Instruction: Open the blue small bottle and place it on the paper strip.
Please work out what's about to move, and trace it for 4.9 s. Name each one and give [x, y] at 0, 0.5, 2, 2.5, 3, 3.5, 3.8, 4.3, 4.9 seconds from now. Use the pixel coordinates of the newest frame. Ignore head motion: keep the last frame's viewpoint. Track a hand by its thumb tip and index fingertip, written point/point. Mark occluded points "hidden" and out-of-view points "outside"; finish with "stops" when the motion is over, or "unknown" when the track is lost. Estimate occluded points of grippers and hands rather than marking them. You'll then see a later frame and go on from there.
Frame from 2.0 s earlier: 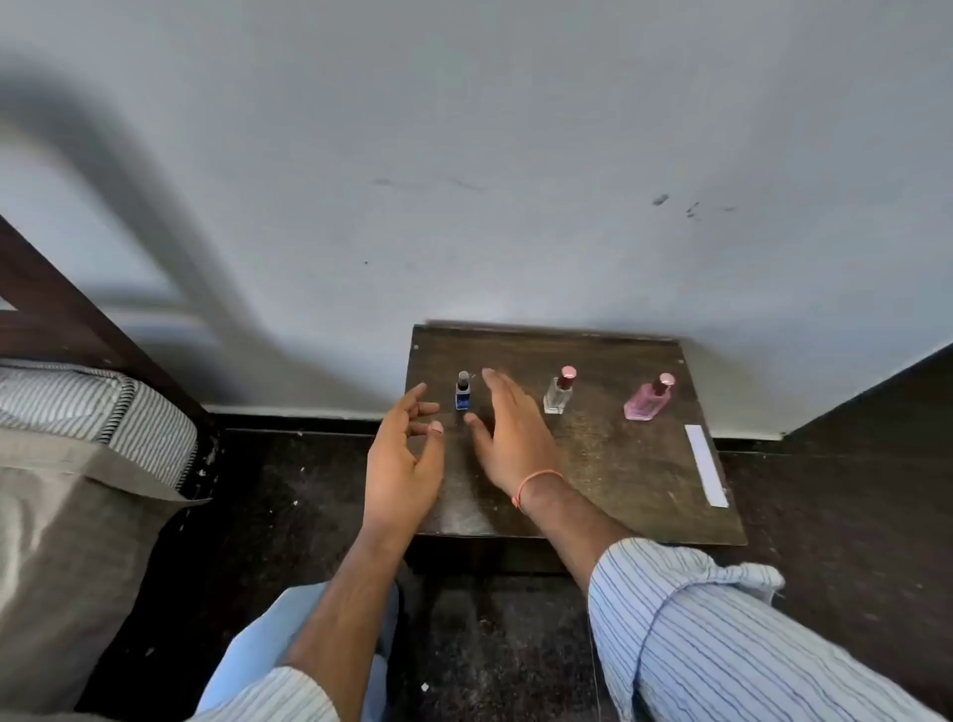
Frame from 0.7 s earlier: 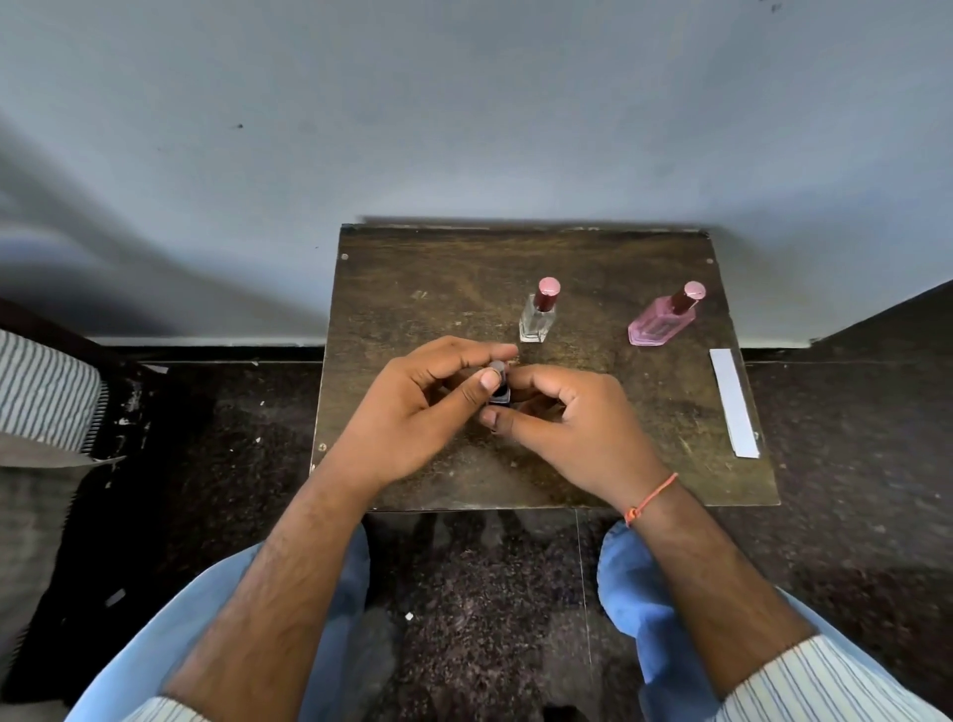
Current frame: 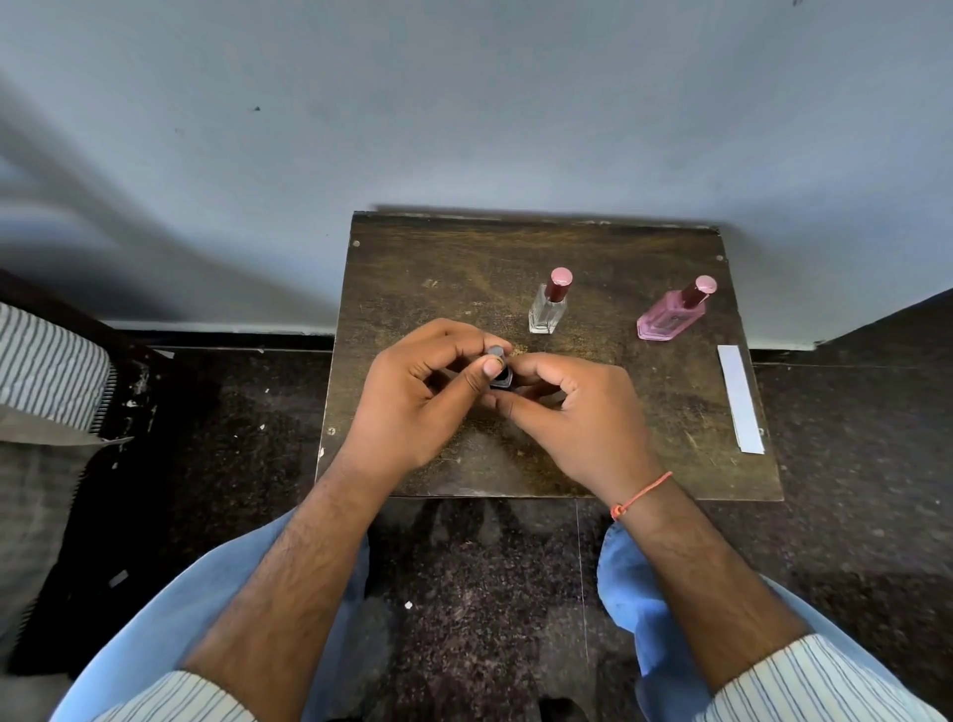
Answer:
small blue spray bottle: [500, 374] [503, 370] [563, 406] [562, 407] [562, 407] [562, 407] [562, 407] hidden hidden
small translucent cap: [496, 354] [498, 348] [425, 343] [433, 347] [433, 347] [433, 347] hidden hidden hidden
stack of white paper strips: [740, 399] [740, 399] [740, 399] [740, 399] [742, 398] [769, 374] [710, 338] [553, 377] [546, 387]
left hand: [488, 358]/[497, 345] [494, 352]/[503, 345] [426, 341]/[426, 327] [449, 345]/[436, 305] [483, 367]/[482, 342] [488, 371]/[484, 341] [503, 374]/[502, 348] [529, 376]/[536, 368] [505, 362]/[503, 358]
right hand: [488, 397]/[494, 376] [494, 399]/[500, 377] [552, 427]/[555, 394] [583, 427]/[581, 369] [722, 395]/[760, 381] [757, 375]/[771, 376] [714, 350]/[712, 345] [567, 381]/[562, 378] [569, 406]/[549, 370]

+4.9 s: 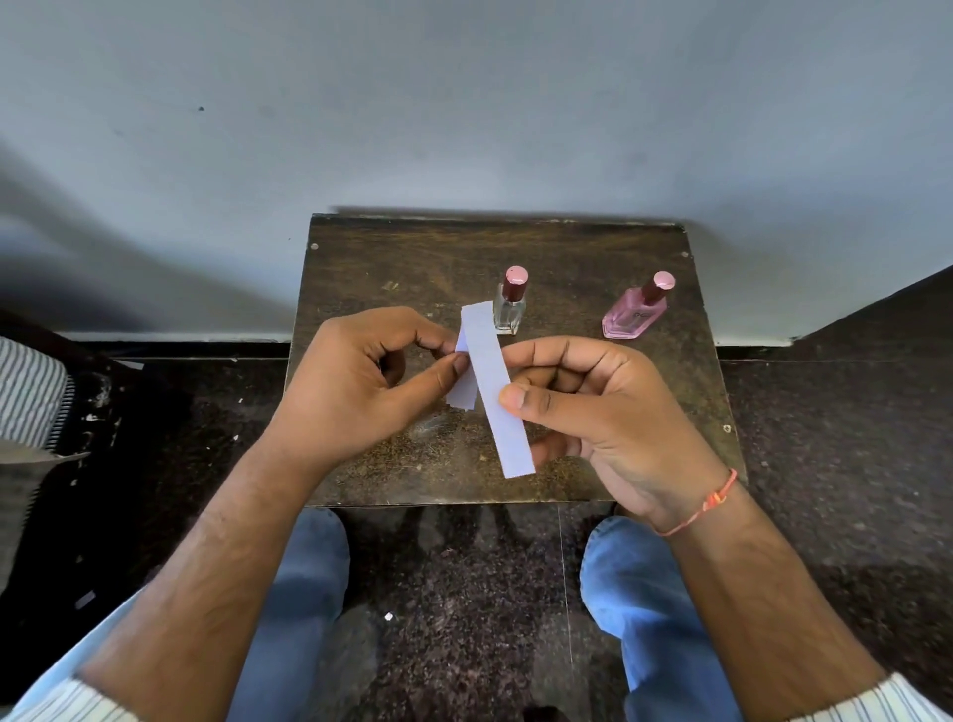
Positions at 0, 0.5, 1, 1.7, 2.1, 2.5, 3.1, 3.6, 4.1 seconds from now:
white paper strip: hidden hidden hidden hidden hidden hidden [510, 402] [501, 433] [519, 452]
stack of white paper strips: [496, 389] [481, 397] [474, 373] [491, 408] [491, 422] [487, 419] [424, 358] [445, 354] [478, 363]
left hand: [457, 364]/[455, 360] [459, 367]/[458, 359] [448, 350]/[444, 347] [458, 384]/[474, 348] [442, 331]/[452, 317] [428, 325]/[437, 325] [424, 343]/[446, 367] [435, 336]/[470, 354] [444, 346]/[471, 359]
right hand: [516, 407]/[500, 371] [490, 390]/[491, 394] [489, 398]/[497, 377] [481, 401]/[475, 360] [478, 403]/[469, 421] [476, 411]/[463, 431] [501, 383]/[500, 404] [485, 396]/[474, 385] [492, 383]/[493, 396]

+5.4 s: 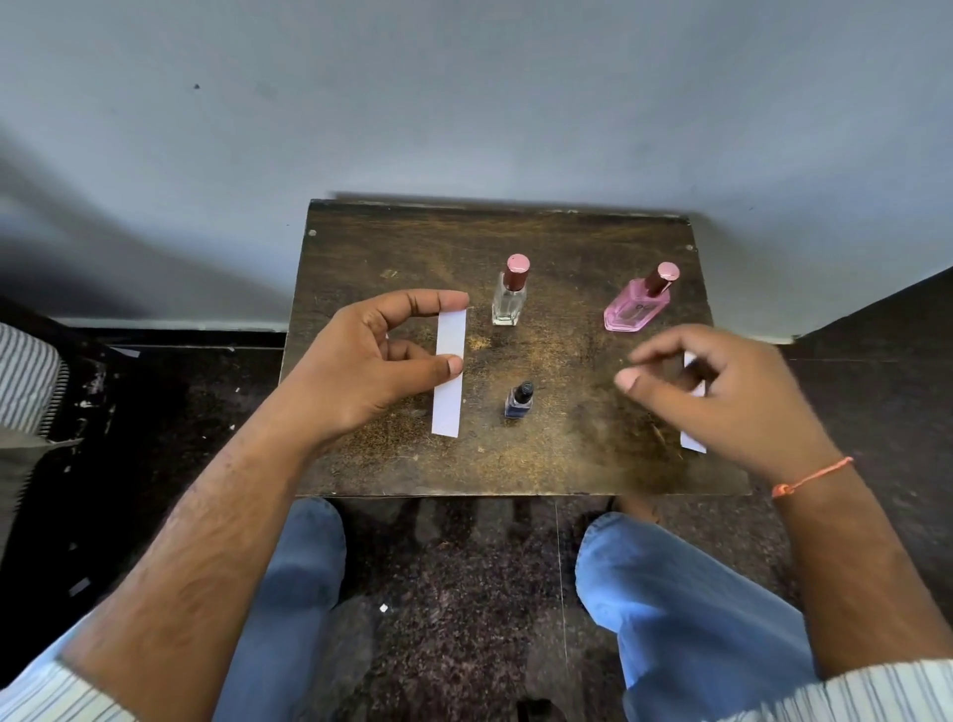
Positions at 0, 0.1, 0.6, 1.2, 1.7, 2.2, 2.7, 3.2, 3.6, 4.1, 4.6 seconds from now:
small blue spray bottle: [518, 400] [518, 400] [540, 359] [536, 354] [536, 343] [550, 357] [548, 354] [543, 352] [550, 362] [562, 360] [557, 363]
white paper strip: [448, 372] [445, 372] [442, 368] [452, 369] [470, 383] [467, 375] [468, 377] [475, 372] [481, 383] stops
left hand: [457, 368]/[465, 300] [456, 367]/[462, 299] [450, 377]/[456, 296] [460, 382]/[461, 292] [476, 401]/[480, 302] [466, 389]/[455, 293] [471, 384]/[450, 289] [472, 374]/[477, 390] [475, 380]/[482, 398] stops
right hand: [621, 379]/[633, 365] [561, 428]/[560, 367] [529, 360]/[516, 358] [540, 340]/[496, 341] [517, 347]/[498, 325] [537, 328]/[521, 345] [499, 353]/[494, 345] [496, 345]/[491, 353] [550, 301]/[526, 366] [536, 323]/[558, 382] [527, 329]/[552, 387]

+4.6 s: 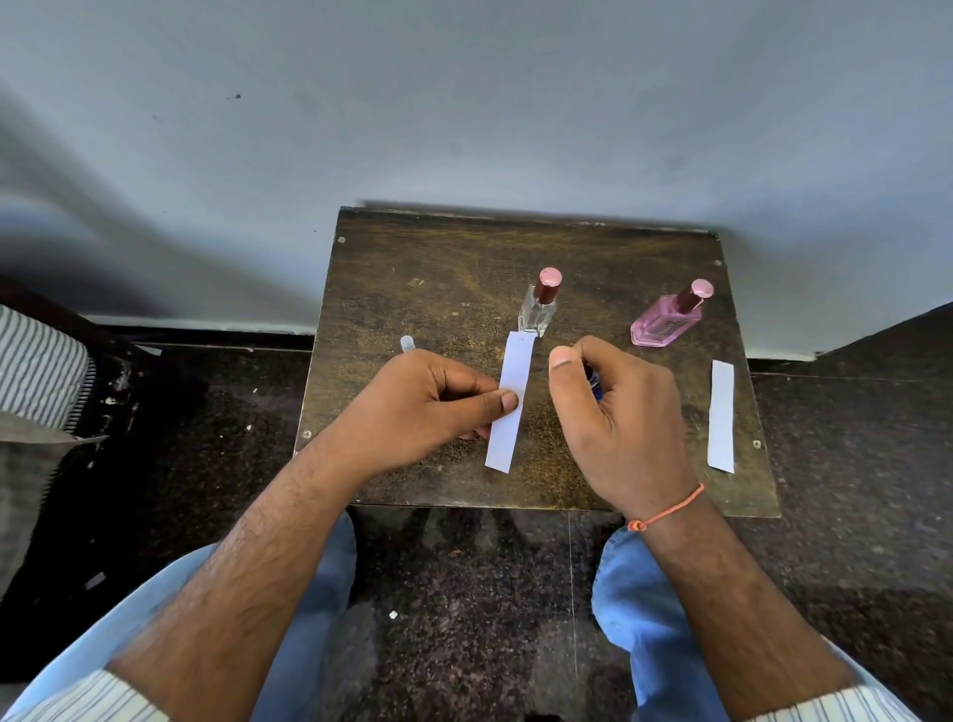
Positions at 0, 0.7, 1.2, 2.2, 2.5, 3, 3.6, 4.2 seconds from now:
small blue spray bottle: [594, 381] [600, 379] [572, 383] [494, 376] [475, 373] [461, 379] [445, 392] [448, 390]
small translucent cap: [407, 344] [407, 344] [405, 343] [402, 341] [363, 309] [363, 315] [376, 320] [376, 320]
white paper strip: [509, 400] [510, 400] [490, 366] [440, 377] [429, 379] [417, 381] stops
left hand: [505, 397]/[511, 407] [506, 399]/[513, 405] [488, 372]/[499, 376] [411, 340]/[411, 326] [374, 308]/[372, 303] [377, 315]/[372, 312] [391, 322]/[387, 320] [390, 322]/[389, 317]
right hand: [562, 345]/[586, 404] [571, 343]/[593, 404] [510, 381]/[529, 402] [446, 381]/[454, 397] [433, 380]/[451, 403] [425, 383]/[453, 415] [417, 383]/[458, 428] [407, 376]/[449, 404]

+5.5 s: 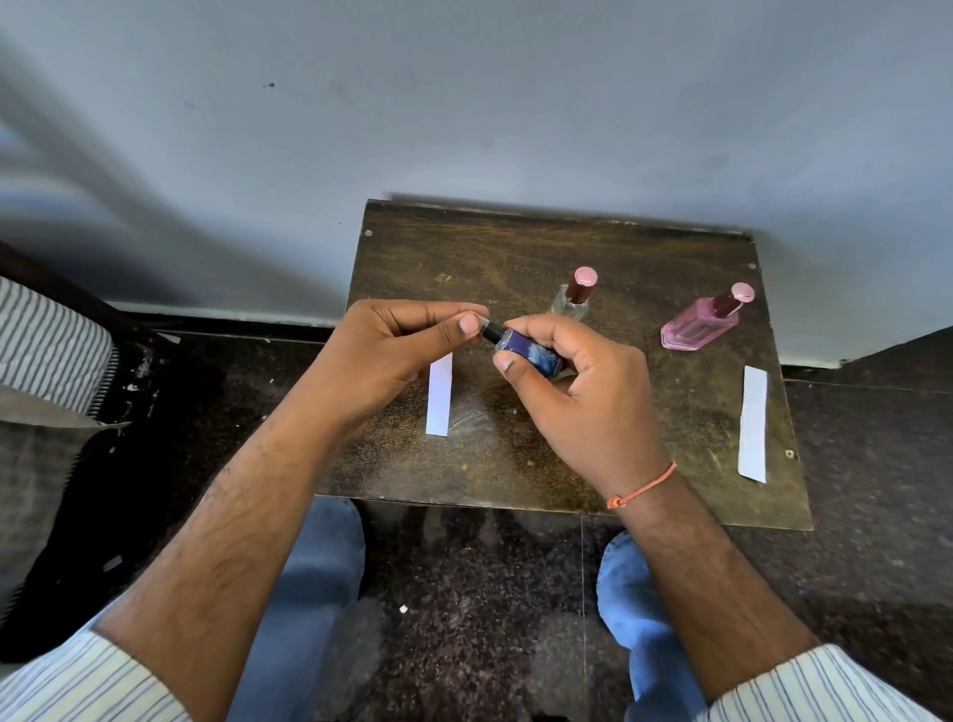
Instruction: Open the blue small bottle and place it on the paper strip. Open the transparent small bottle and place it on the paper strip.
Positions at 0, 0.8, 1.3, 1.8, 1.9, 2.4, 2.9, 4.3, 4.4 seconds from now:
small blue spray bottle: [526, 350] [493, 346] [466, 325] [443, 315] stops
small translucent cap: [481, 322] [468, 327] [463, 287] [445, 296] stops
left hand: [460, 325]/[470, 312] [456, 324]/[468, 314] [418, 316]/[421, 314] [443, 397]/[440, 347] [444, 397]/[440, 347] [443, 399]/[440, 345] [443, 397]/[439, 347] [526, 382]/[532, 379] [537, 379]/[542, 379]
right hand: [510, 353]/[516, 324] [490, 360]/[490, 330] [477, 347]/[473, 309] [453, 333]/[448, 303] [450, 334]/[448, 304] [449, 331]/[445, 298] [455, 336]/[451, 301] [552, 369]/[550, 345] [565, 370]/[565, 351]

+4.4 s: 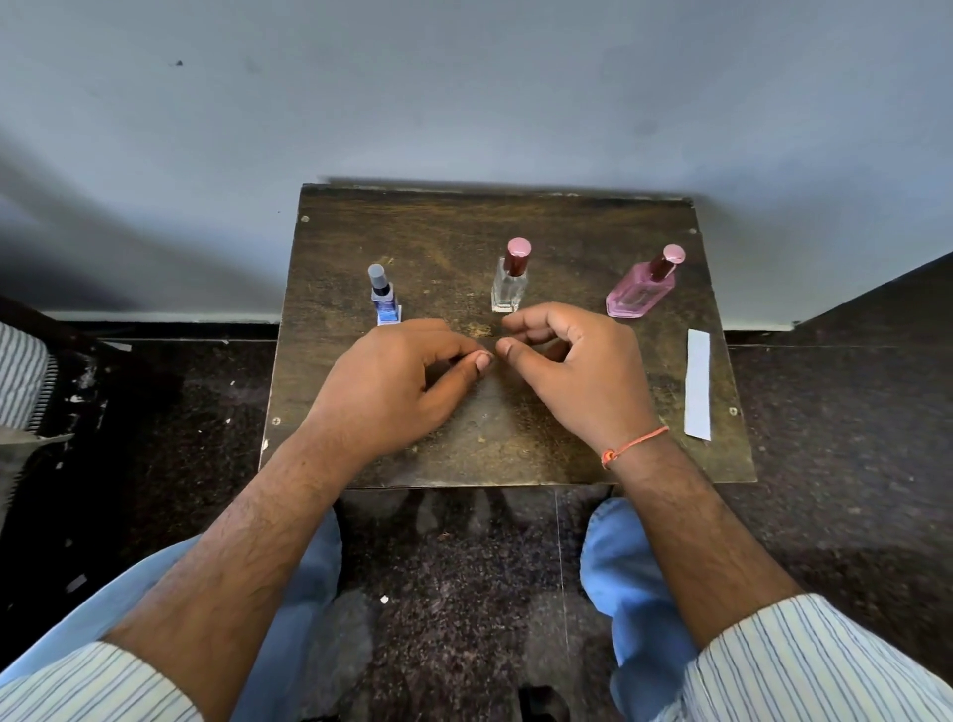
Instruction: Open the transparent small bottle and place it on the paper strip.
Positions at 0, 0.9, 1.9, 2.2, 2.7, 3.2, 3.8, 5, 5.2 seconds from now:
transparent glass bottle: [509, 284] [509, 284] [498, 338] [484, 354] [507, 347] [530, 340] [523, 333] stops
metallic pink bottle cap: [517, 255] [517, 255] [495, 296] [474, 291] [472, 270] [470, 314] [469, 316] hidden hidden
left hand: [479, 355]/[485, 355] [517, 319]/[504, 252] [470, 321]/[476, 284] [464, 313]/[472, 293] [467, 288]/[467, 263] [465, 322]/[468, 298] [467, 328]/[461, 267] [484, 268]/[501, 279] [486, 264]/[503, 276]
right hand: [509, 344]/[507, 325] [542, 337]/[543, 313] [499, 344]/[508, 310] [484, 355]/[492, 328] [507, 351]/[515, 326] [531, 342]/[541, 320] [525, 345]/[532, 311] [670, 348]/[696, 324] [682, 363]/[724, 344]

